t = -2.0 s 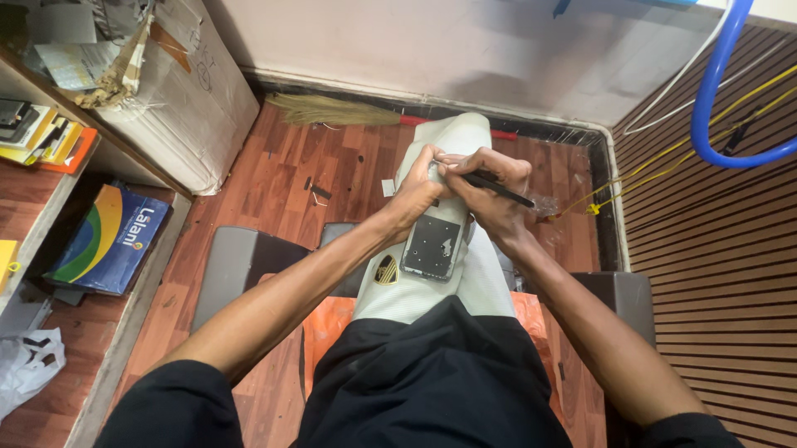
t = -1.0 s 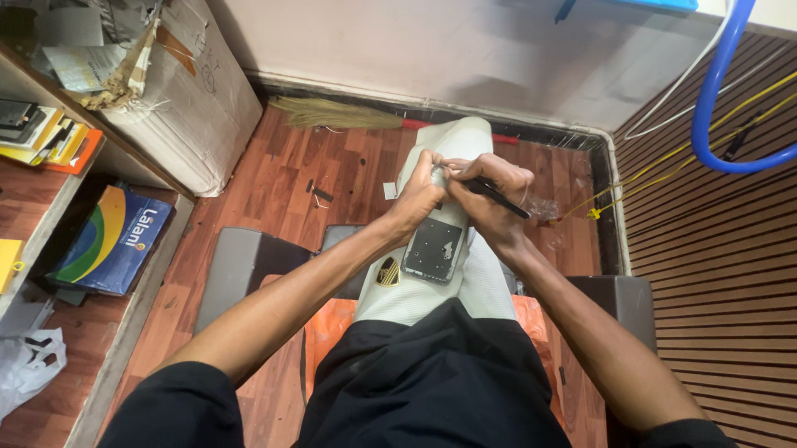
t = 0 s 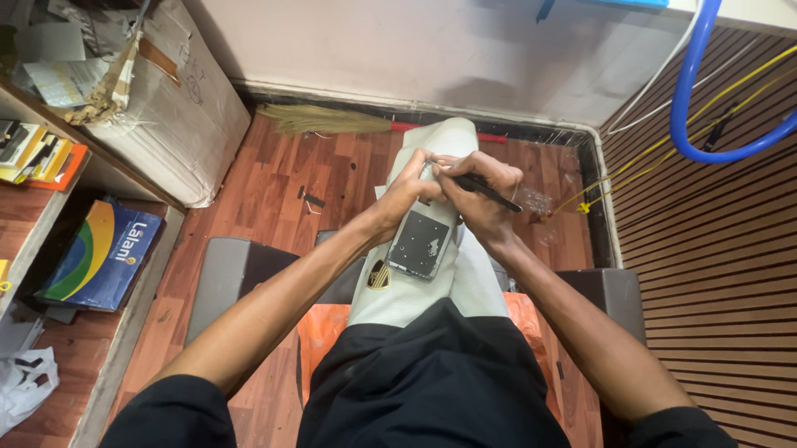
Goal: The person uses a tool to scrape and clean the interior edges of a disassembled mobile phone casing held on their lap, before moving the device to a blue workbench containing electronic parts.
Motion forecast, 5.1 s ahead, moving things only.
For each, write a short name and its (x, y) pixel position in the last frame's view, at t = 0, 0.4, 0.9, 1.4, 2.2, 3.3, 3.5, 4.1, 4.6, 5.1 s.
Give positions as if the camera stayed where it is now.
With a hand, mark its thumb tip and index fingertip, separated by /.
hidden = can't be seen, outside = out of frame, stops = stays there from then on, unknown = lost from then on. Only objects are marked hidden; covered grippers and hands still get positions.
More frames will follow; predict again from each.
grey phone casing frame: (427, 219) (427, 215) (426, 215) (425, 217) (423, 220) (423, 218) (418, 214) (408, 211) stops
thin black scraping tool: (481, 188) (483, 187) (484, 186) (479, 191) (477, 191) (473, 191) (476, 193) (500, 168) (496, 169) (479, 181)
left hand: (438, 195)/(443, 165) (425, 152)/(465, 166) (424, 153)/(463, 168) (424, 156)/(464, 171) (422, 162)/(462, 180) (422, 160)/(462, 176) (432, 152)/(458, 163) (431, 158)/(456, 188) stops
right hand: (437, 168)/(447, 168) (441, 165)/(451, 166) (441, 166)/(450, 165) (438, 168)/(448, 168) (436, 173)/(446, 175) (437, 170)/(446, 170) (443, 163)/(450, 161) (454, 162)/(460, 151) (454, 164)/(459, 159) (441, 166)/(452, 168)

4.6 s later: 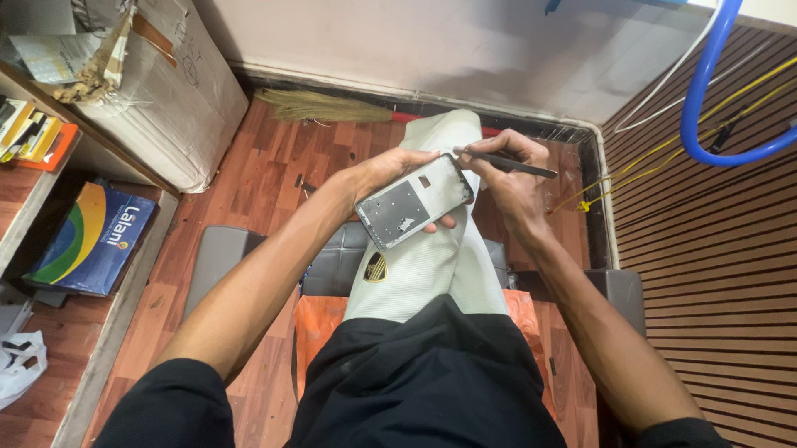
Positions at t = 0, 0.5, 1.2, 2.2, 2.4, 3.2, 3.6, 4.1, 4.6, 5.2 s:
thin black scraping tool: (508, 163) (489, 175) (476, 183) stops
left hand: (436, 150)/(461, 185) (434, 149)/(461, 178) (425, 138)/(454, 172) (416, 123)/(462, 171) stops
right hand: (465, 157)/(470, 151) (452, 158)/(463, 160) (446, 161)/(456, 160) (448, 158)/(461, 163) (448, 155)/(462, 162) (446, 165)/(457, 170) (446, 158)/(457, 163) (442, 161)/(456, 167) stops

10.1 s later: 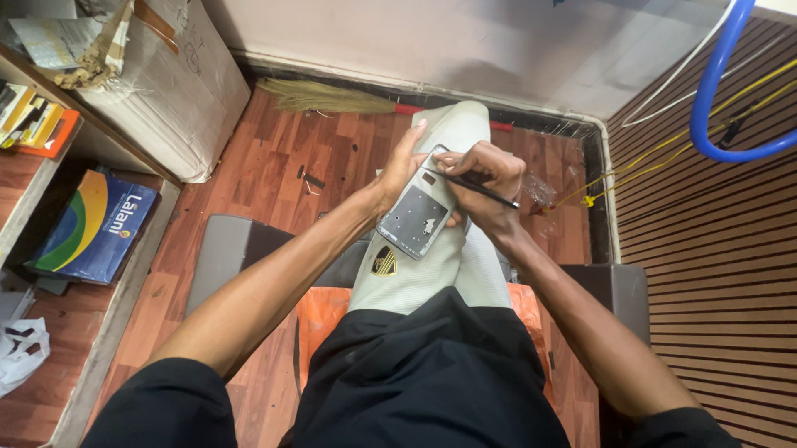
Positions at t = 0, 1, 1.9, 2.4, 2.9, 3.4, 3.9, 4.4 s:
left hand: (418, 120)/(468, 170) (415, 117)/(468, 167) (414, 119)/(467, 163) (416, 118)/(468, 167) (417, 120)/(471, 158) (418, 120)/(471, 157) (418, 121)/(470, 165) (427, 150)/(463, 171)

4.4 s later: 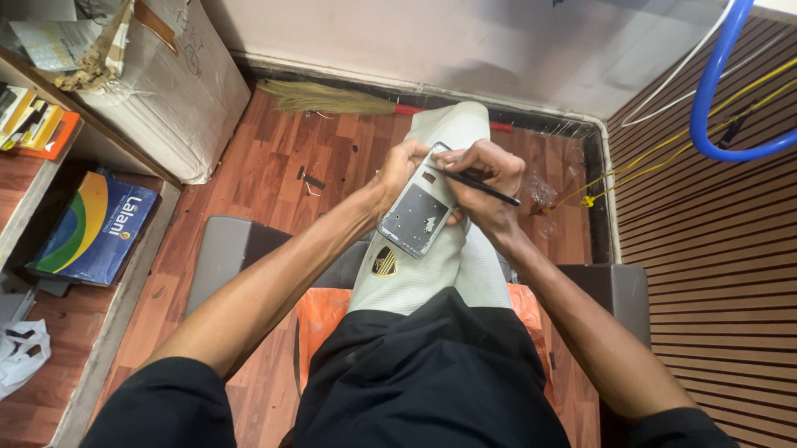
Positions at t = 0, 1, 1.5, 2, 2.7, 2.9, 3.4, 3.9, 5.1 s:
thin black scraping tool: (474, 184) (473, 195) (469, 199) (471, 198) (471, 191) (470, 191) (470, 188) (471, 189) (467, 196)
right hand: (442, 162)/(454, 167) (433, 175)/(448, 181) (433, 176)/(446, 179) (432, 173)/(448, 182) (434, 169)/(448, 179) (434, 168)/(450, 177) (433, 167)/(449, 176) (435, 166)/(449, 174) (428, 179)/(441, 183)

